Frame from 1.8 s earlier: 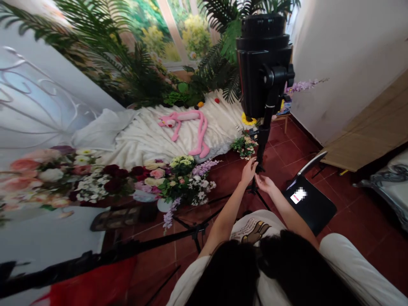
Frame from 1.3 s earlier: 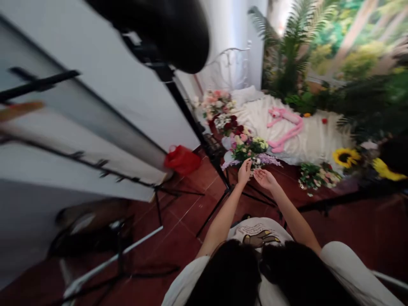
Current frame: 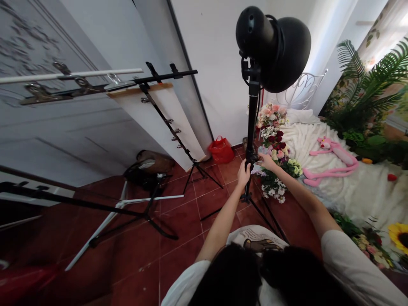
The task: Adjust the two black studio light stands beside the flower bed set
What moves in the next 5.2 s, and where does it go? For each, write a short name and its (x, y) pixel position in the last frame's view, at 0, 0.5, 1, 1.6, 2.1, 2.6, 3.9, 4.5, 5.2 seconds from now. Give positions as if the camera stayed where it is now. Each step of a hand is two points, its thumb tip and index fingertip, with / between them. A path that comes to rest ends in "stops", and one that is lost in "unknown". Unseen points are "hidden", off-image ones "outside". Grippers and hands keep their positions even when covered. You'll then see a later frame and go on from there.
black light stand with dome reflector lamp: (251, 136) (250, 128) (252, 128) (251, 130) (251, 133) (264, 178) stops
left hand: (249, 164)/(247, 159) (248, 164)/(247, 159) (249, 164)/(247, 159) (249, 164)/(247, 159) (248, 168)/(246, 163) (288, 196)/(288, 192) (368, 300)/(372, 296) (367, 301)/(375, 291) (366, 300)/(371, 299)
right hand: (257, 164)/(258, 160) (245, 153)/(248, 152) (250, 149)/(251, 143) (254, 158)/(255, 157) (262, 164)/(259, 165) (292, 214)/(289, 211) outside (397, 300)/outside outside

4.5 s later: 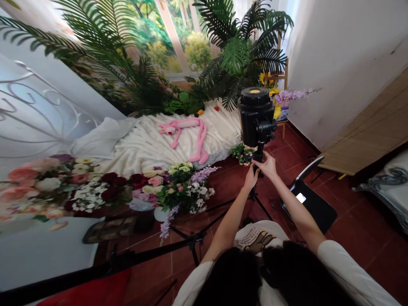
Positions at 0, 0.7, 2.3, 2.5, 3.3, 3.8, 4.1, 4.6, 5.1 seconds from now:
black light stand with cylindrical LED head: (260, 150) (260, 154) (257, 162) stops
black light stand with dome reflector lamp: (118, 261) (118, 261) (118, 261) (118, 261) outside outside outside outside outside
left hand: (259, 169)/(256, 162) (258, 170)/(258, 166) (158, 226)/(159, 220) (136, 262)/(137, 255) (92, 274)/(91, 269) (93, 274)/(91, 269) (94, 274)/(91, 269) (98, 272)/(93, 269) (107, 267)/(89, 273)
right hand: (253, 161)/(257, 151) (260, 178)/(263, 174) (187, 208)/(189, 207) (164, 232)/(167, 231) unknown

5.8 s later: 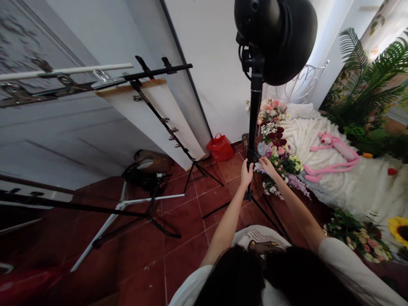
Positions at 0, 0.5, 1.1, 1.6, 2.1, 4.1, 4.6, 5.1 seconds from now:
black light stand with cylindrical LED head: (394, 301) (394, 301) (394, 301) (394, 301) (394, 301) outside outside outside
black light stand with dome reflector lamp: (252, 132) (253, 133) (252, 138) (250, 138) (288, 194) stops
left hand: (252, 164)/(250, 158) (252, 163)/(250, 158) (253, 164)/(251, 158) (250, 169)/(247, 163) (304, 204)/(302, 199) unknown
right hand: (258, 160)/(259, 160) (256, 156)/(259, 157) (257, 155)/(257, 155) (268, 174)/(266, 175) (324, 245)/(321, 242) (384, 298)/(402, 303) outside outside

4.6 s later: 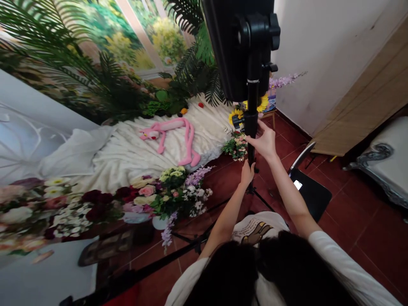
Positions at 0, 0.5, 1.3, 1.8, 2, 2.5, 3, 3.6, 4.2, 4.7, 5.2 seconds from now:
black light stand with dome reflector lamp: (124, 279) (124, 279) (124, 279) (124, 279) (124, 279) (124, 279) outside outside hidden outside outside
left hand: (254, 163)/(252, 159) (254, 163)/(252, 159) (254, 163)/(251, 158) (231, 172)/(231, 169) (204, 184)/(205, 181) (109, 297)/(103, 300) (97, 291)/(91, 292) (101, 291)/(92, 292) (94, 296)/(88, 296) (96, 295)/(87, 296) (95, 296)/(84, 300)
right hand: (246, 137)/(250, 119) (257, 169)/(258, 164) (257, 172)/(257, 168) (246, 178)/(246, 175) (223, 184)/(222, 182) (127, 253)/(127, 256) (105, 270)/(94, 278) outside/(90, 296) outside (95, 279)/(80, 283) (98, 272)/(91, 276)

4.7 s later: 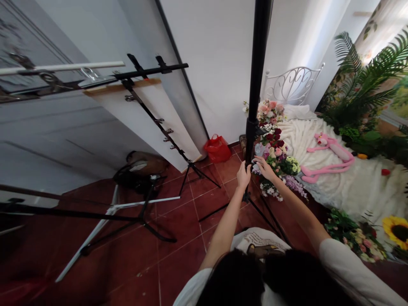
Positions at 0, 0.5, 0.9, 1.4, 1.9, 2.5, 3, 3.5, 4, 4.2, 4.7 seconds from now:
black light stand with dome reflector lamp: (252, 127) (252, 127) (262, 178) stops
left hand: (249, 165)/(248, 160) (250, 165)/(247, 160) (251, 180)/(245, 178) (330, 238)/(329, 239) (382, 299)/(378, 298) (379, 298)/(377, 295) (375, 278)/(381, 297) (369, 277)/(370, 295) (371, 280)/(367, 295) (367, 272)/(369, 285) (279, 178)/(286, 183)
right hand: (257, 163)/(255, 157) (255, 159)/(255, 158) (267, 174)/(266, 173) (309, 245)/(312, 243) outside outside outside outside (360, 303)/outside (343, 289)/(352, 295) (290, 200)/(292, 199)

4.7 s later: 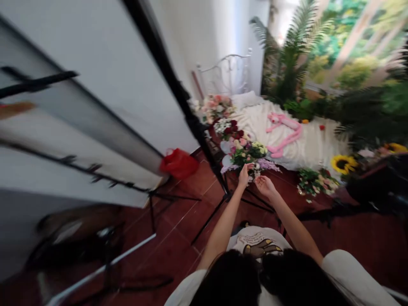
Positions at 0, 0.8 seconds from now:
left hand: (245, 163)/(252, 165) (210, 165)/(209, 161)
right hand: (260, 177)/(261, 176) (218, 158)/(219, 160)

